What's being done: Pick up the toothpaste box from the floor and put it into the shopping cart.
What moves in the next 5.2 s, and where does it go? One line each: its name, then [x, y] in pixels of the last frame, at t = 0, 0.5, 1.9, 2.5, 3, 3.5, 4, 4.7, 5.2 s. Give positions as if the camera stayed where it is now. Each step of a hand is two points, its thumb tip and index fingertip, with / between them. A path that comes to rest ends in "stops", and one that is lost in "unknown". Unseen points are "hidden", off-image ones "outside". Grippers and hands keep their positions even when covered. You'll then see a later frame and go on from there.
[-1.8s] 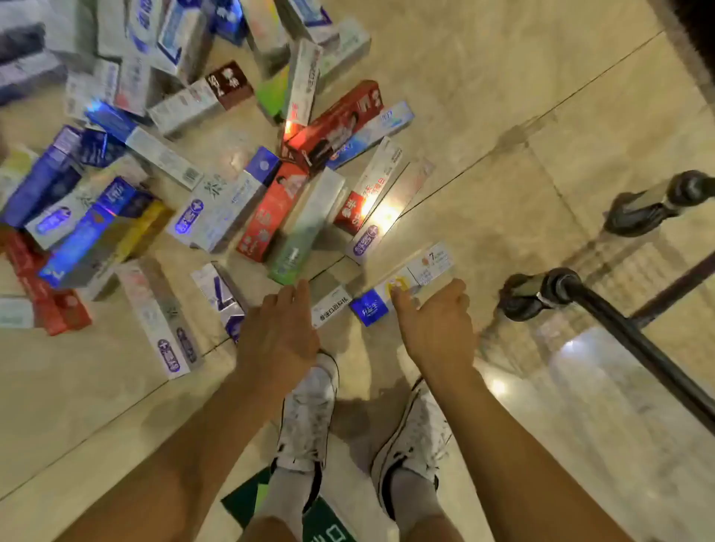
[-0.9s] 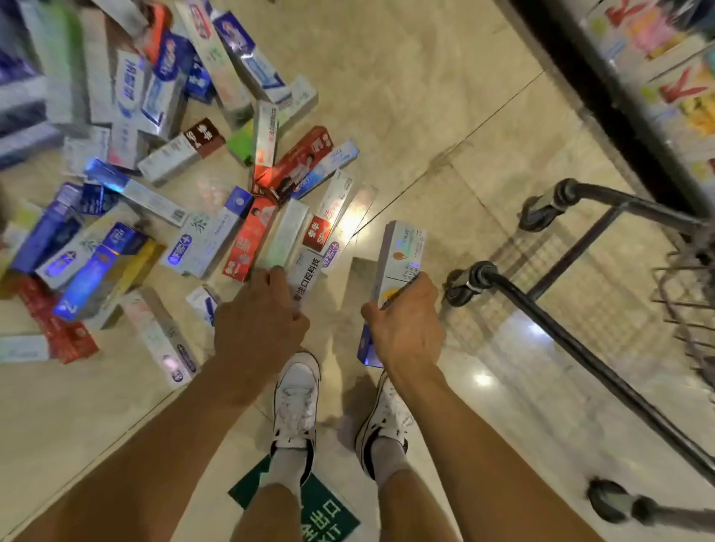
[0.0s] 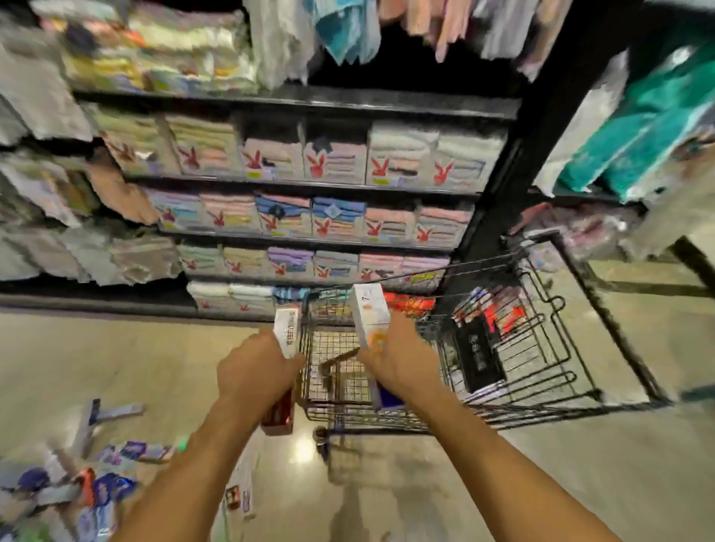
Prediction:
white toothpaste box with dark red end: [283, 367] [392, 327] [373, 346] stops
white toothpaste box with yellow spot and blue end: [377, 344] [477, 325] [431, 348] stops
left hand: [301, 351]/[274, 344] [412, 310]/[391, 305] [384, 337]/[369, 331] [394, 257]/[378, 251] [254, 246]/[218, 246] outside outside outside outside
right hand: [361, 349]/[389, 326] [466, 320]/[488, 311] [426, 351]/[439, 338] [432, 254]/[439, 247] [301, 217]/[299, 196] outside outside outside outside

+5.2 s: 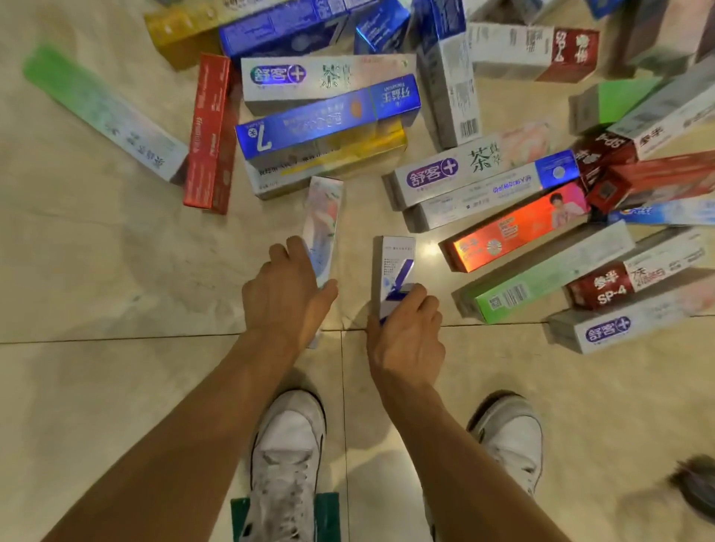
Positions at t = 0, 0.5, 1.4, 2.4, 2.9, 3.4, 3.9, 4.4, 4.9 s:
pastel toothpaste box with purple logo: [318, 257] [249, 167] hidden hidden hidden hidden hidden hidden hidden
white and navy toothpaste box with large 7: [395, 296] [556, 233] hidden hidden hidden hidden hidden hidden hidden
left hand: [333, 280]/[295, 261] [302, 231]/[189, 128] unknown
right hand: [373, 306]/[407, 293] [497, 243]/[602, 194] unknown

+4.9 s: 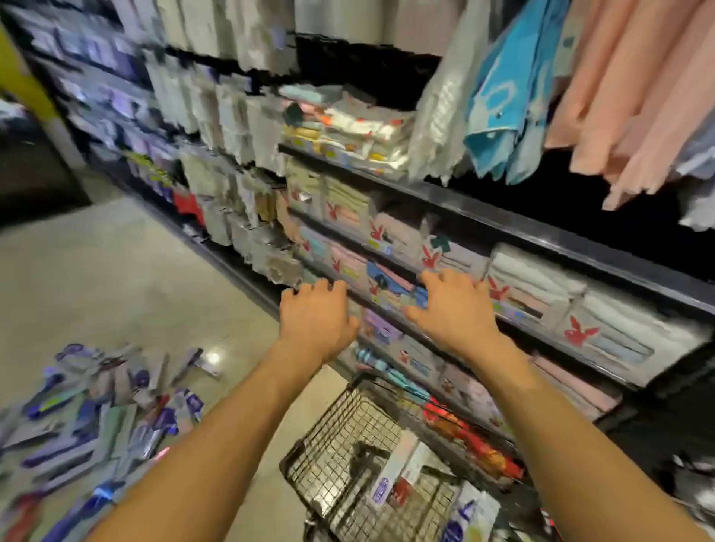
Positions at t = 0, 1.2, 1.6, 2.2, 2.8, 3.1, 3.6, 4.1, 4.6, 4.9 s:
silver-white toothpaste box with blue end: hidden [151, 508] [151, 508] [155, 508] [145, 502] [127, 454] [44, 355] [95, 339] [235, 458] [302, 449]
red toothpaste box with portrait: hidden [203, 461] [203, 461] [203, 461] [203, 455] [184, 430] [130, 344] [170, 366] outside outside
left hand: [356, 314]/[337, 295] [28, 433]/[24, 422] [96, 474]/[96, 466] [159, 521]/[152, 508] [152, 507]/[143, 496] [128, 462]/[119, 454] [53, 355]/[40, 342] [109, 342]/[112, 309] [258, 468]/[264, 408] [330, 460]/[325, 407]
right hand: [404, 303]/[422, 279] [103, 401]/[128, 385] [159, 430]/[177, 419] [197, 465]/[220, 464] [189, 462]/[211, 458] [172, 439]/[193, 429] [117, 353]/[144, 338] [154, 369]/[195, 370] outside [386, 530]/outside

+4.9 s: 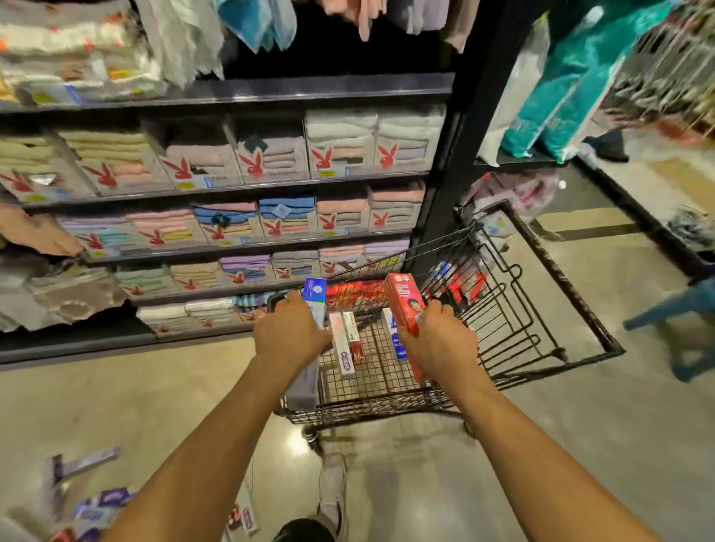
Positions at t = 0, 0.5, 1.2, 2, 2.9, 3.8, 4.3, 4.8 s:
silver-white toothpaste box with blue end: [308, 343] [318, 315] [329, 342] stops
red toothpaste box with portrait: [410, 326] [392, 306] [383, 331] stops
left hand: [334, 328]/[298, 305] [328, 309]/[309, 298] [336, 338]/[321, 333] [333, 300]/[325, 296] [96, 312]/[41, 325] outside outside outside
right hand: [397, 322]/[430, 315] [383, 303]/[404, 297] [376, 329]/[393, 323] [375, 302]/[382, 295] [173, 256]/[164, 217] [79, 512]/[92, 467] [192, 507]/[205, 476] [231, 510]/[246, 487]

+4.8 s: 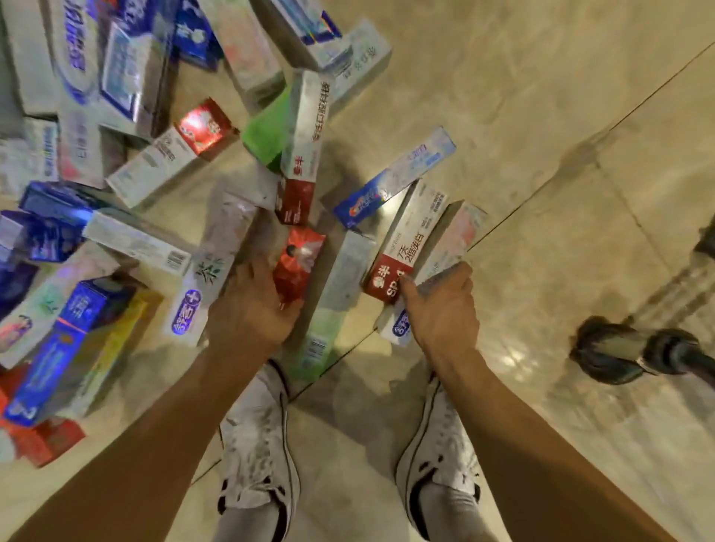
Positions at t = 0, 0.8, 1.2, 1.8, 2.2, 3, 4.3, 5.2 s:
shiny orange-red toothpaste box with portrait: [284, 288] [223, 299] hidden hidden hidden hidden hidden hidden
pastel toothpaste box with purple logo: [433, 272] [556, 252] hidden hidden hidden hidden hidden hidden
left hand: [300, 300]/[261, 266] [277, 263]/[183, 210] unknown
right hand: [405, 275]/[453, 269] [515, 240]/[588, 236] unknown

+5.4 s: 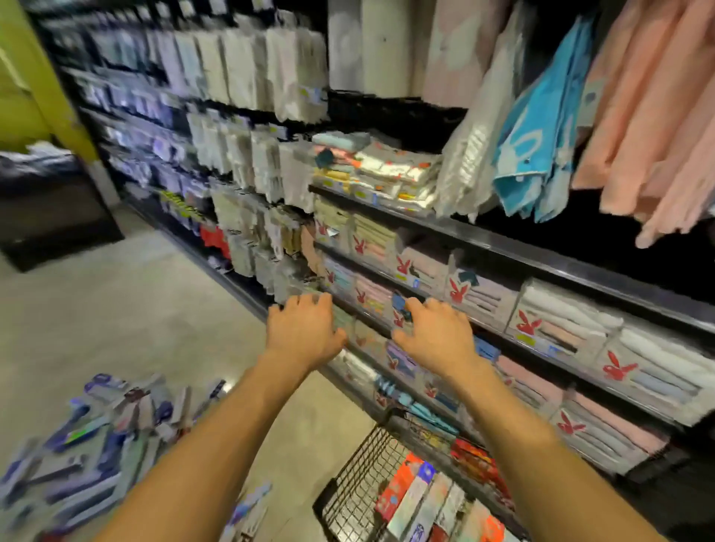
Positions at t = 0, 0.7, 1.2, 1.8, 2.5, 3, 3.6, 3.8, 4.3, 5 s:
pastel floral tea toothpaste box: hidden hidden hidden [140, 530] outside [163, 534] [101, 410] [90, 374] [165, 409] [341, 463]
green and silver toothpaste box: hidden outside outside outside outside outside [156, 426] [149, 398] [219, 497] outside
left hand: [346, 329]/[326, 306] outside [58, 429]/[54, 416] [135, 525]/[131, 506] outside outside/[153, 530] [111, 417]/[96, 394] [97, 384]/[87, 360] [168, 422]/[180, 373] [361, 475]/[347, 419]
right hand: [394, 331]/[410, 311] [91, 418]/[128, 386] [126, 421]/[156, 401] [177, 525]/[208, 511] outside outside/[220, 539] [142, 426]/[170, 416] [135, 392]/[170, 384] [209, 461]/[256, 484] outside

